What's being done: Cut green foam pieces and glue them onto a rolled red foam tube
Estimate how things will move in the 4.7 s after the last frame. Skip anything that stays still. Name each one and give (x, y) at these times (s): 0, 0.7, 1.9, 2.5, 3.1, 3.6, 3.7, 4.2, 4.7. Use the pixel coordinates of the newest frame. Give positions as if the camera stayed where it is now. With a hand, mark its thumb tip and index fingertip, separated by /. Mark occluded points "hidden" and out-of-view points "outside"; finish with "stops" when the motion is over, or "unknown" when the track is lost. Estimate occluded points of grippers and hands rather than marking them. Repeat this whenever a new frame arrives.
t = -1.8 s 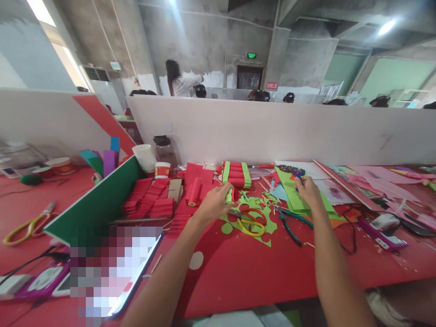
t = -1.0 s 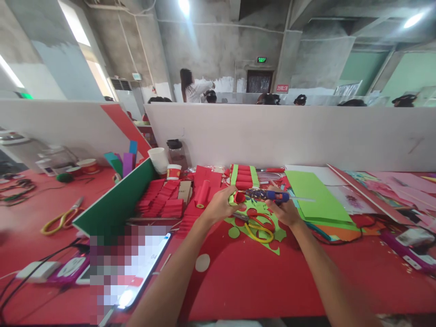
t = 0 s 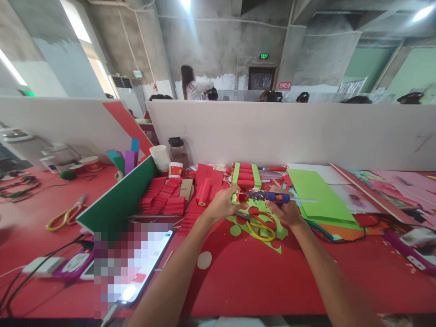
right hand: (264, 200)/(274, 205) (264, 198)/(276, 203) (265, 197)/(275, 202) (267, 196)/(273, 200) (267, 194)/(269, 195) (268, 195)/(266, 193) (269, 194)/(267, 192) (270, 193)/(268, 192) (269, 193)/(272, 200)

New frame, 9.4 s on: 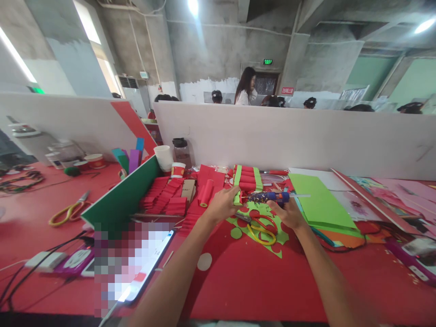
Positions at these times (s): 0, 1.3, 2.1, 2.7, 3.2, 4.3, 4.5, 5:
blue hot glue gun: (270, 196) hidden (275, 190) (282, 181) (305, 187) (288, 194) (292, 197) (292, 197)
red foam tube with green band: (240, 197) (238, 195) (238, 193) (235, 189) (228, 184) stops
left hand: (245, 206)/(243, 195) (243, 201)/(240, 194) (247, 203)/(242, 192) (248, 198)/(243, 184) (241, 189)/(235, 182) stops

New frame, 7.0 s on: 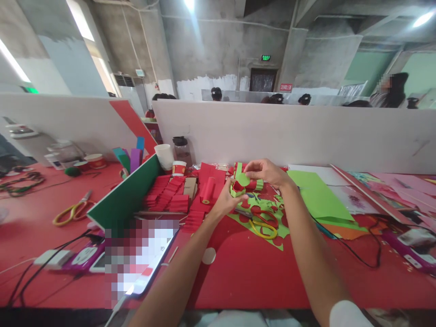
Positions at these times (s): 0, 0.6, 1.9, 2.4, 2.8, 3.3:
green foam circle: (243, 180) (238, 183) (238, 189) stops
right hand: (244, 176)/(245, 175) (239, 179)/(238, 178) (240, 186)/(237, 179) (238, 193)/(235, 181) (235, 185)/(235, 180) (234, 185)/(235, 180)

